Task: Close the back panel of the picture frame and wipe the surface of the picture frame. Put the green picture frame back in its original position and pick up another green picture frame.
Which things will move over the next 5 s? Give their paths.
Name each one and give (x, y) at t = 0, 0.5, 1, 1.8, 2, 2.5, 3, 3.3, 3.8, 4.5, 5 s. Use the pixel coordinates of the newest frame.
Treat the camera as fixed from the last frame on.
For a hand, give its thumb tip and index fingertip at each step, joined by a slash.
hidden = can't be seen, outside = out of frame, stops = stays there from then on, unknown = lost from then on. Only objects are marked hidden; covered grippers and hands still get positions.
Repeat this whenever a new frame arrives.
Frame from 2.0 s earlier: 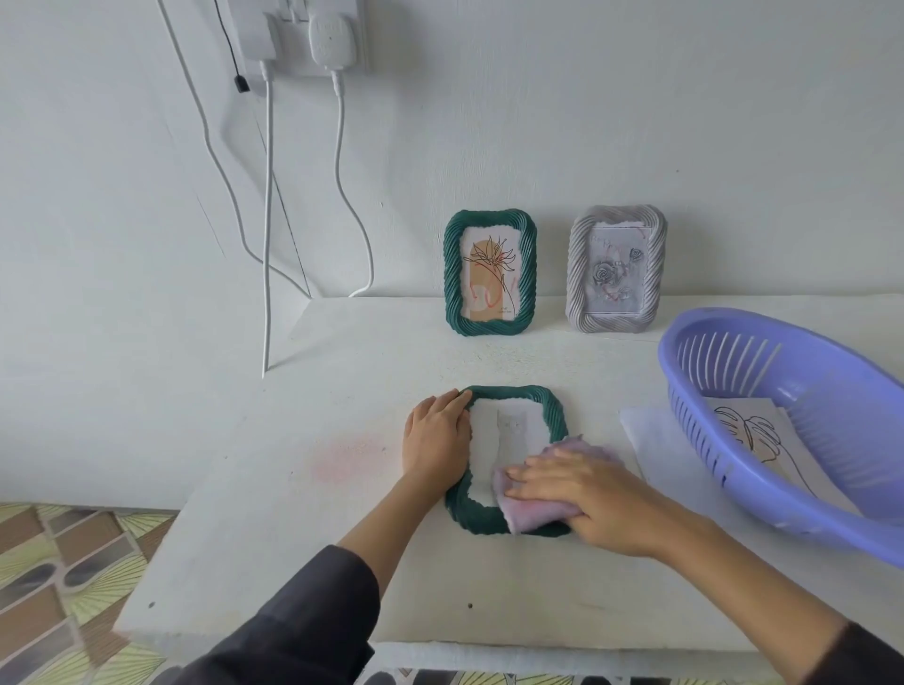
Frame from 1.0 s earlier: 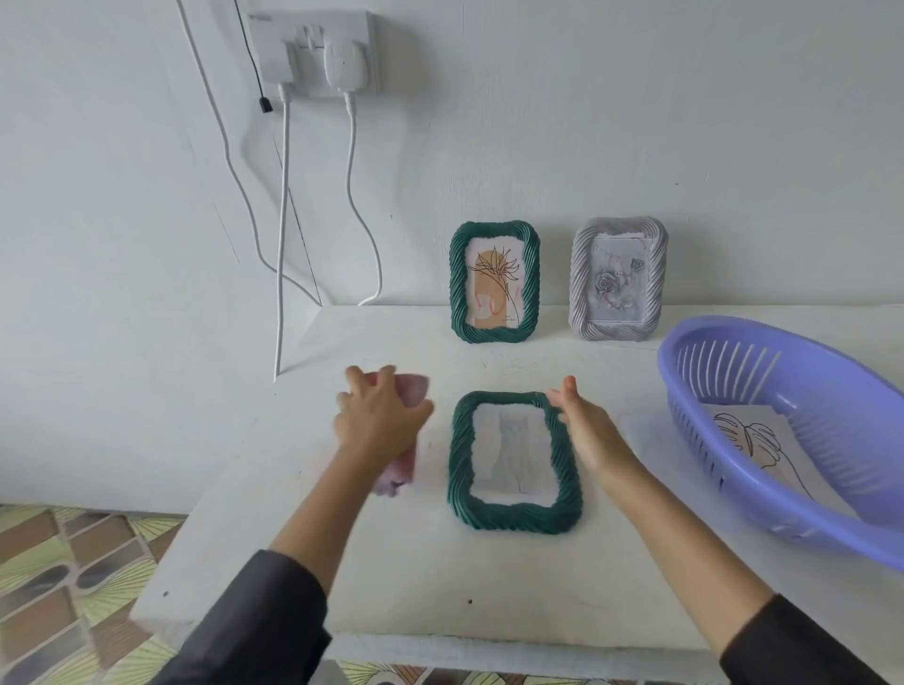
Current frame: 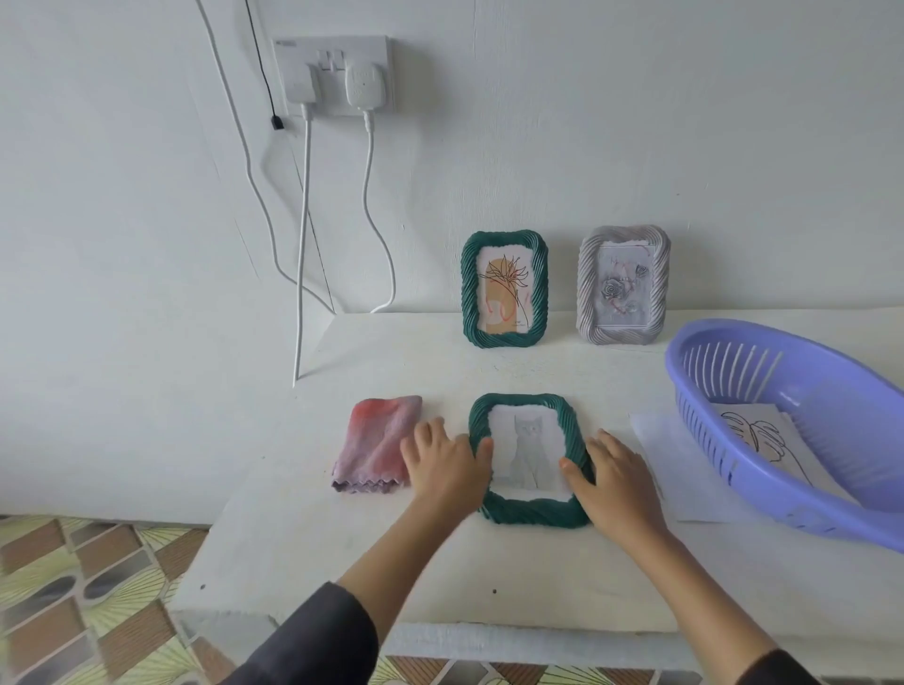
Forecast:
green frame with cat drawing: (531, 458) (526, 399) (417, 299) (395, 289) stops
green frame with plant drawing: (504, 288) (504, 288) (504, 288) (504, 288) (504, 288) (504, 288) (504, 288) (504, 288) (506, 300) (562, 359) (561, 426)
orange flower drawing paper: (504, 290) (504, 290) (504, 290) (504, 290) (504, 290) (504, 290) (504, 290) (504, 290) (507, 301) (556, 358) hidden
left hand: (484, 434)/(464, 439) (485, 403)/(468, 383) (389, 323)/(379, 299) (372, 312)/(365, 294) (381, 318)/(364, 293) (368, 335)/(349, 287) (436, 304)/(438, 257) (480, 318)/(479, 255) (462, 314)/(467, 267) (515, 384)/(514, 353) (518, 374)/(514, 343)
right hand: (567, 456)/(588, 433) (559, 412)/(569, 388) (452, 318)/(452, 297) (420, 311)/(426, 299) (421, 328)/(429, 308) (427, 341)/(439, 303) (486, 304)/(487, 290) (530, 300)/(554, 251) (539, 323)/(550, 281) (598, 352)/(599, 319) (546, 401)/(537, 394)

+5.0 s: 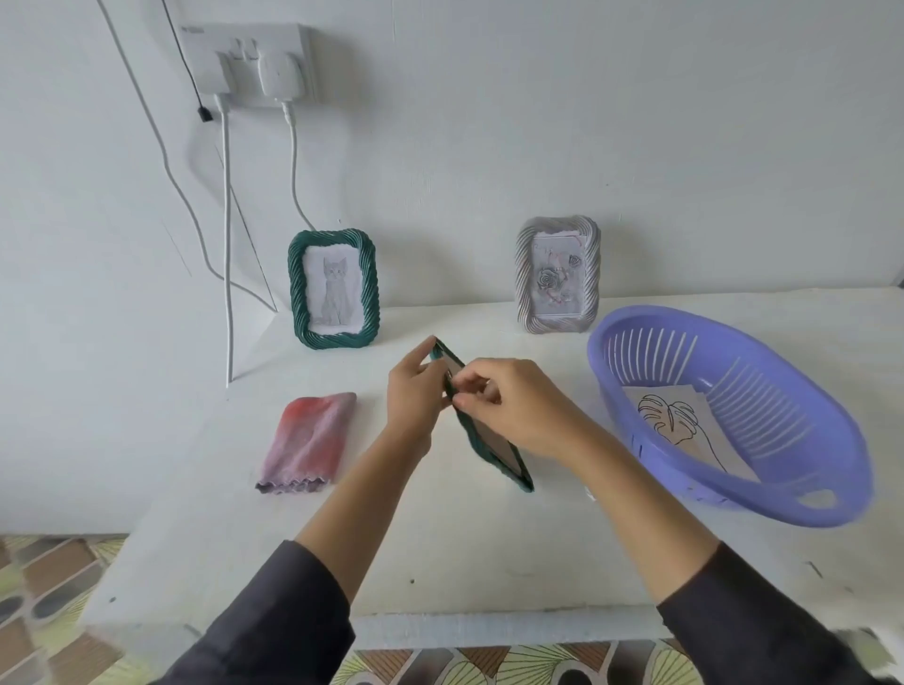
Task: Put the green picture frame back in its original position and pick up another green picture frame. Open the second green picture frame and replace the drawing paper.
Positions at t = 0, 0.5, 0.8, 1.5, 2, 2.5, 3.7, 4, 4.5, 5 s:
green frame with plant drawing: (482, 417) (466, 438) (465, 439) (467, 445) (468, 446) (477, 442) stops
brown cardboard back panel: (494, 436) (465, 435) (463, 436) (466, 441) (466, 441) (476, 438) stops
left hand: (440, 367)/(438, 336) (414, 417)/(419, 392) (417, 420)/(424, 397) (419, 385)/(423, 383) (422, 385)/(422, 389) (430, 379)/(425, 386) (446, 504)/(446, 475) (447, 503)/(449, 482) (429, 431)/(432, 426) (437, 427)/(441, 426)
right hand: (456, 394)/(451, 387) (497, 436)/(498, 406) (495, 435)/(497, 407) (495, 385)/(491, 385) (492, 385)/(498, 390) (496, 379)/(499, 383) (513, 502)/(514, 475) (512, 502)/(513, 491) (525, 425)/(518, 413) (524, 431)/(515, 412)

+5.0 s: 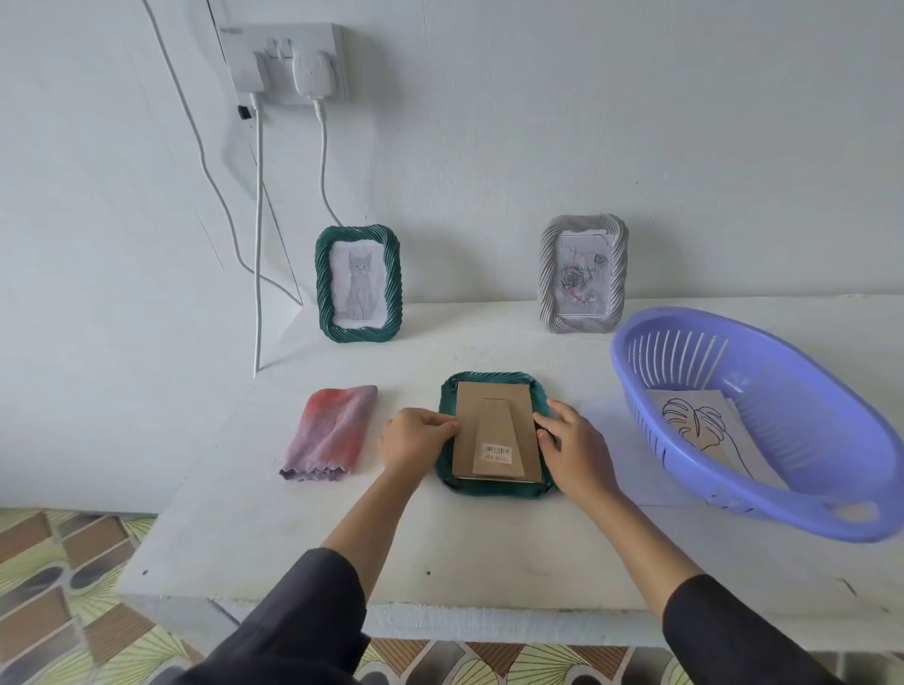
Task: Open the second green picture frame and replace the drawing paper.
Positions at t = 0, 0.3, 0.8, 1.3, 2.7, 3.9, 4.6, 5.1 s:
pink and purple cloth: (329, 432) (329, 432) (329, 432) (329, 432) (310, 426) (316, 428) stops
brown cardboard back panel: (496, 429) (497, 424) (488, 408) (397, 414) (394, 427) stops
orange flower drawing paper: hidden hidden (479, 438) (479, 438) (479, 438) (478, 404) (640, 439) (643, 467)
purple plastic basket: (756, 421) (756, 421) (756, 421) (756, 421) (756, 421) (756, 421) (775, 412) (767, 418)
left hand: (456, 422)/(460, 422) (463, 409)/(467, 416) (454, 396)/(464, 378) (366, 390)/(374, 380) (342, 404)/(353, 414) (454, 391)/(457, 397) (596, 428)/(584, 412) (610, 431)/(592, 423)
right hand: (544, 430)/(534, 411) (542, 431)/(535, 410) (545, 428)/(535, 410) (533, 431)/(528, 414) (532, 432)/(527, 414) (545, 411)/(548, 415) (683, 403)/(675, 367) (644, 430)/(640, 393)

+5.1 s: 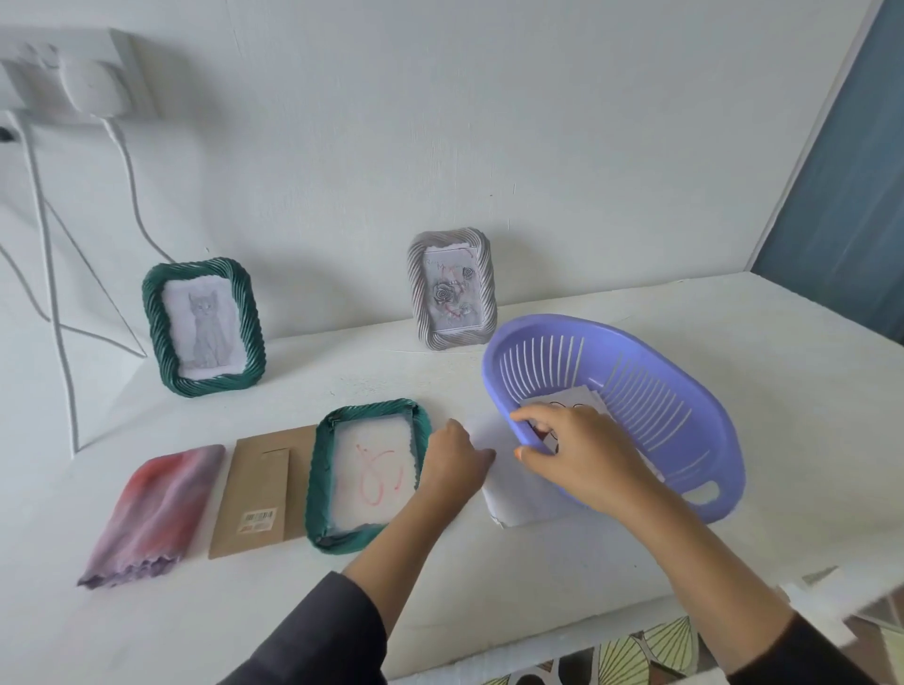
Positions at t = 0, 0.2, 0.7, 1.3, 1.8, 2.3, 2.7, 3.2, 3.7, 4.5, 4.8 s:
brown cardboard back panel: (264, 489) (264, 489) (264, 489) (264, 489) (264, 489) (264, 489) (264, 489) (278, 487) (279, 489) (333, 426) (380, 465)
orange flower drawing paper: (525, 477) (489, 466) stops
monstera leaf drawing paper: (579, 410) (579, 410) (584, 438) (583, 395) (390, 412) (358, 473) (359, 474) (359, 476) (352, 476) (305, 524) (305, 524)
left hand: (489, 448)/(472, 442) (467, 380)/(458, 374) (511, 387)/(504, 367) (503, 357)/(503, 356) (379, 396)/(384, 409) (336, 451)/(315, 424) (345, 476)/(336, 445) (280, 462)/(241, 444) (290, 471)/(245, 452) (320, 408)/(300, 381) (373, 446)/(346, 425)
right hand: (512, 447)/(505, 409) (558, 402)/(574, 393) (612, 461)/(627, 439) (635, 392)/(648, 400) (408, 390)/(418, 377) (400, 456)/(407, 433) (398, 462)/(401, 436) (403, 460)/(405, 435) (402, 462)/(404, 436) (393, 422)/(395, 395) (413, 454)/(407, 433)

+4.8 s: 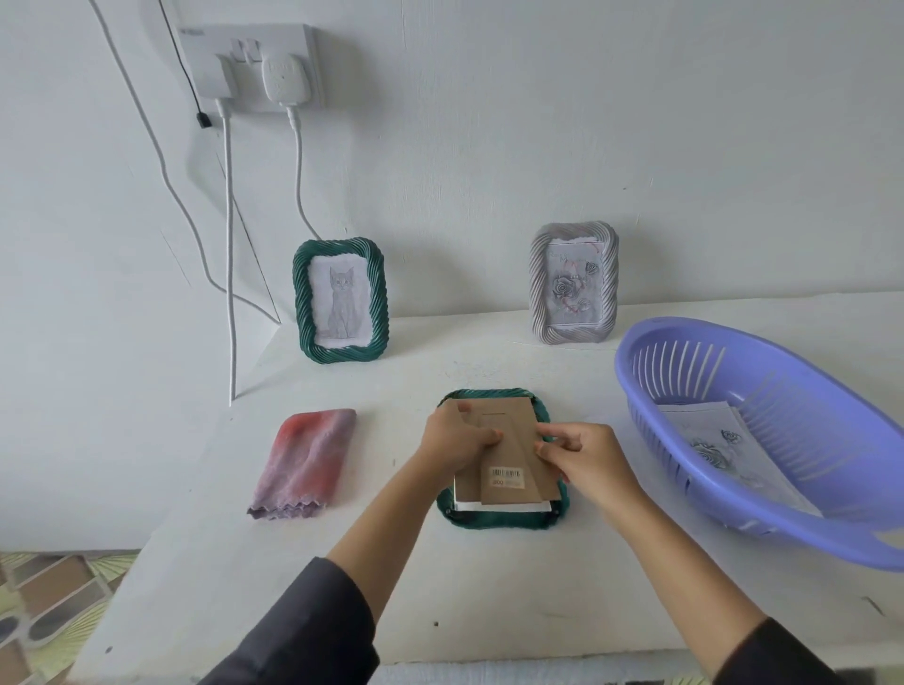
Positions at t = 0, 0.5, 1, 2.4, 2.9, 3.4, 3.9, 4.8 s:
left hand: (501, 431)/(470, 407) (498, 425)/(473, 410) (487, 428)/(460, 429) (453, 483)/(437, 480) (462, 494)/(444, 483) (460, 513)/(462, 492) (465, 507)/(464, 495) (461, 510)/(464, 504)
right hand: (539, 444)/(531, 423) (534, 444)/(530, 425) (535, 446)/(529, 430) (543, 495)/(562, 495) (536, 502)/(545, 494) (537, 515)/(536, 500) (538, 510)/(568, 505) (553, 497)/(559, 508)

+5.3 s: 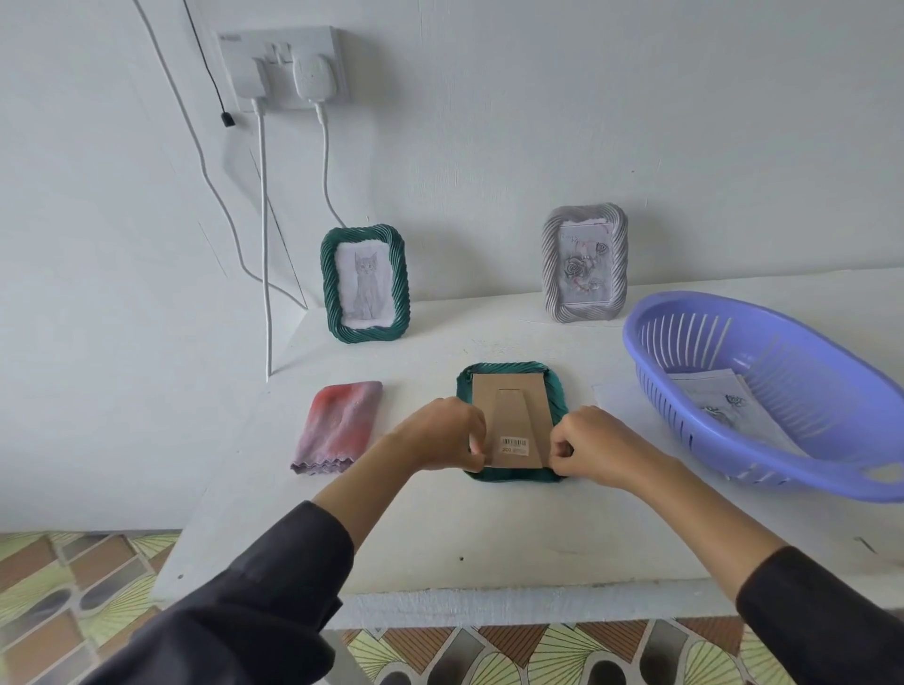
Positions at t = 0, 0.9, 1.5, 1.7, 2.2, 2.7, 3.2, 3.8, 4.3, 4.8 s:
green frame with plant drawing: (511, 421) (513, 426) (513, 429) (512, 430) (512, 426) (513, 423) (534, 394) (488, 431) stops
brown cardboard back panel: (511, 419) (512, 425) (511, 427) (511, 426) (511, 424) (512, 421) (531, 396) hidden hidden hidden
left hand: (481, 455)/(480, 451) (474, 370)/(473, 361) (479, 375)/(476, 365) (480, 376)/(478, 370) (480, 368)/(478, 370) (458, 392)/(467, 390) (486, 335)/(488, 333) (450, 400)/(452, 395) (450, 409)/(453, 394) (392, 391)/(346, 362)
right hand: (563, 455)/(571, 466) (539, 369)/(538, 361) (543, 373)/(543, 379) (544, 376)/(546, 379) (543, 371)/(535, 376) (565, 420)/(552, 405) (538, 336)/(530, 352) (524, 413)/(532, 386) stops

